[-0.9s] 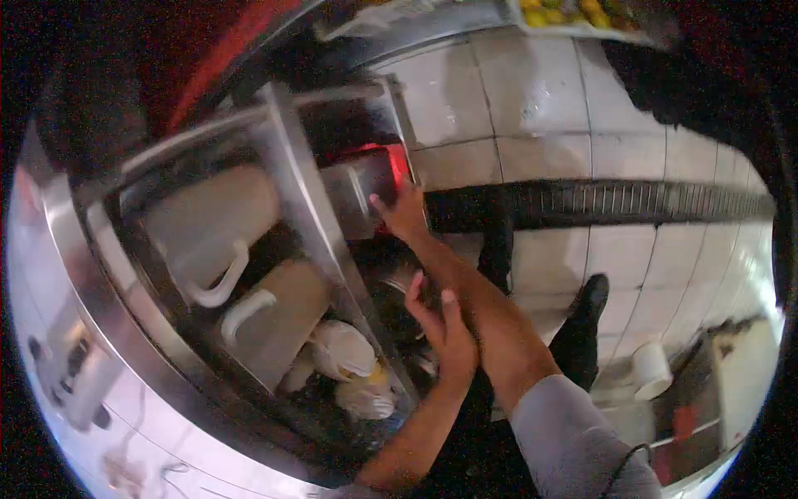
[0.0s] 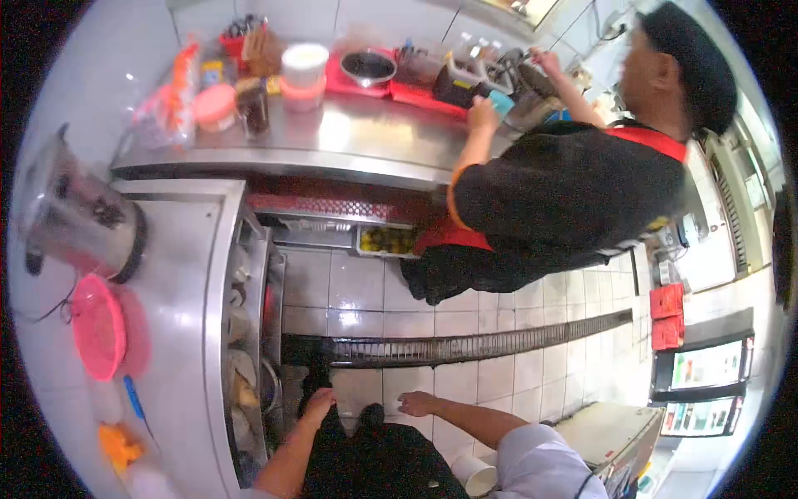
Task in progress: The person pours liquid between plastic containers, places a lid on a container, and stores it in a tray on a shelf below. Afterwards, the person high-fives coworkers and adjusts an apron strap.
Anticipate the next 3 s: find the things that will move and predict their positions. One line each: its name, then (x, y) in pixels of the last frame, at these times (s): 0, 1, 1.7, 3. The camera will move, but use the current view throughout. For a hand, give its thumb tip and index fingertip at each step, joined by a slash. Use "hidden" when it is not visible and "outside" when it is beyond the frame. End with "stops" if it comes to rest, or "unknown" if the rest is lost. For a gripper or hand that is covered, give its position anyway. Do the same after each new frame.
right hand: (396, 408)/(394, 395) outside outside outside/(392, 495)

